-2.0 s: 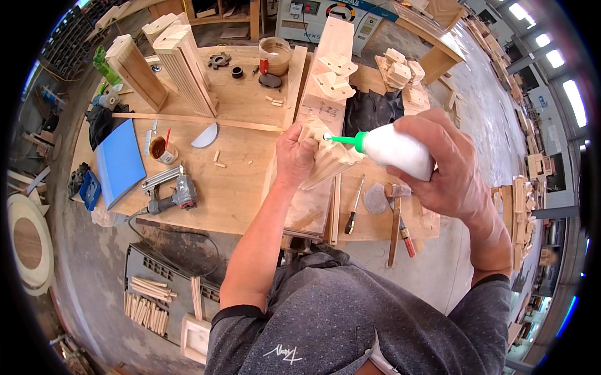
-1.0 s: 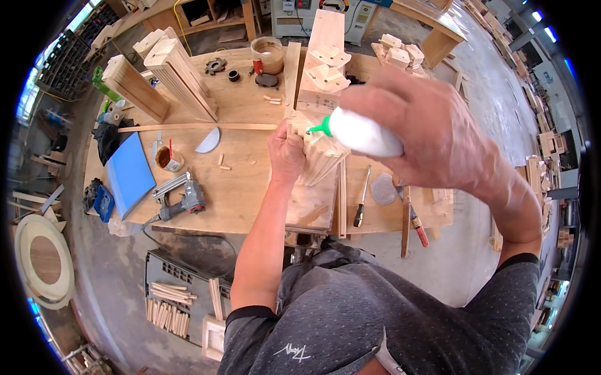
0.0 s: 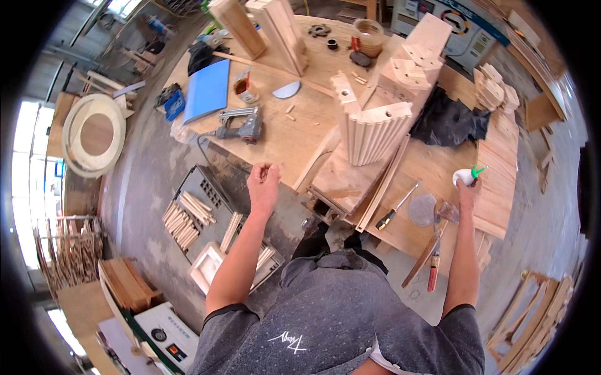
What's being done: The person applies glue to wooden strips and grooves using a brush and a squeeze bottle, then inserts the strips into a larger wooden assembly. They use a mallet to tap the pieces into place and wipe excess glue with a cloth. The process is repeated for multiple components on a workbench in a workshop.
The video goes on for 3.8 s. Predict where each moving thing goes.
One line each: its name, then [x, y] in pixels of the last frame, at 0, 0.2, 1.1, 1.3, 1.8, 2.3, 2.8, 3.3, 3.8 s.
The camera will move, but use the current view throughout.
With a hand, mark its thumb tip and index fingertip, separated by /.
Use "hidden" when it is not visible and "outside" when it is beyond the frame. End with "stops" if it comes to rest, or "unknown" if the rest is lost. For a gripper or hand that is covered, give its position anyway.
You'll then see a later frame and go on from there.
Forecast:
wooden-handled mallet: [439, 228] [439, 228] [438, 225] [439, 220] [457, 198] [458, 181] [469, 177] [480, 188] [497, 187]
small wooden dowel: [290, 109] [290, 109] [284, 99] [283, 96] [345, 89] [342, 85] [339, 80] stops
left hand: [273, 163]/[274, 165] [271, 166]/[264, 160] [287, 112]/[285, 112] [288, 99]/[291, 97] [336, 77]/[341, 72] [349, 93]/[354, 83] [332, 51]/[348, 50] [392, 104]/[398, 99] [393, 109]/[397, 102]
right hand: [460, 179]/[473, 173] [453, 180]/[469, 175] [420, 249]/[426, 250] [419, 241]/[419, 241] [420, 238]/[422, 233] [415, 232]/[420, 227] [421, 230]/[425, 227] [425, 238]/[431, 234] [435, 233]/[442, 226]

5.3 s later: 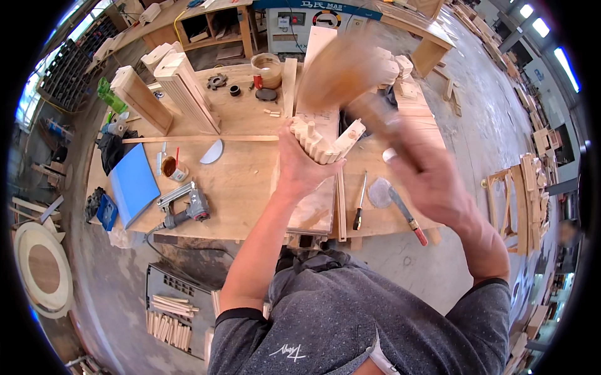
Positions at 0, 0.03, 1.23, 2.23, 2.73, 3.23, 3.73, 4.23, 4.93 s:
fluted V-shaped wooden corner post: [324, 150] [323, 150] [305, 155] [310, 186] [310, 179] [338, 169] [353, 190] [362, 203] [369, 205]
wooden-handled mallet: [359, 94] [341, 114] [353, 98] [416, 252] stops
small wooden dowel: [298, 123] [298, 123] hidden [299, 122] [318, 104] [344, 80] [378, 97] [392, 108] [401, 110]
small wooden dowel: [358, 124] [358, 124] hidden [364, 139] [357, 148] [397, 102] [437, 135] [451, 145] [458, 146]
rounded wooden cap block with holes: hidden hidden hidden [324, 94] [341, 93] [393, 73] [408, 88] [416, 105] [419, 106]
left hand: [339, 161]/[297, 122] [340, 162]/[297, 122] [331, 163]/[292, 129] [328, 191]/[299, 140] [331, 186]/[298, 148] [355, 179]/[320, 119] [375, 210]/[338, 139] [381, 227]/[355, 154] [391, 223]/[358, 153]
right hand: [400, 160]/[399, 114] [398, 161]/[396, 115] [390, 151]/[383, 112] [337, 88]/[339, 97] [355, 98]/[348, 95] [396, 94]/[389, 73] [407, 111]/[399, 82] [410, 123]/[406, 89] [416, 133]/[412, 90]

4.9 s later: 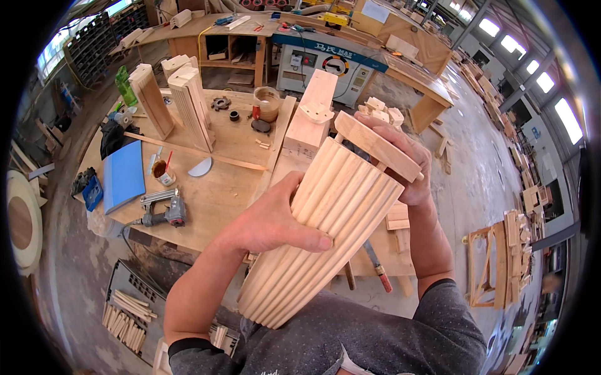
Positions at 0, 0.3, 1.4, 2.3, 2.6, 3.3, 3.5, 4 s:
fluted V-shaped wooden corner post: [319, 230] [318, 225] [288, 192] [281, 192] [276, 193] [291, 183] stops
wooden-handled mallet: [349, 275] [349, 275] [338, 227] [340, 145] [349, 137] [342, 112] [307, 145] [313, 145]
rounded wooden cap block with holes: [378, 146] [373, 151] [294, 155] [300, 161] [303, 160] [314, 157] [315, 163] [316, 164]
left hand: [330, 242]/[319, 184] [331, 241]/[315, 179] [291, 193]/[252, 140] [276, 180]/[284, 145] [277, 182]/[283, 147] [305, 195]/[282, 159] [305, 194]/[284, 161] [300, 197]/[291, 171]
right hand: [370, 169]/[368, 130] [369, 179]/[364, 136] [340, 248]/[343, 246] [369, 201]/[374, 162] [369, 204]/[378, 163] [354, 193]/[362, 149] [341, 201]/[343, 161] [347, 196]/[349, 158]

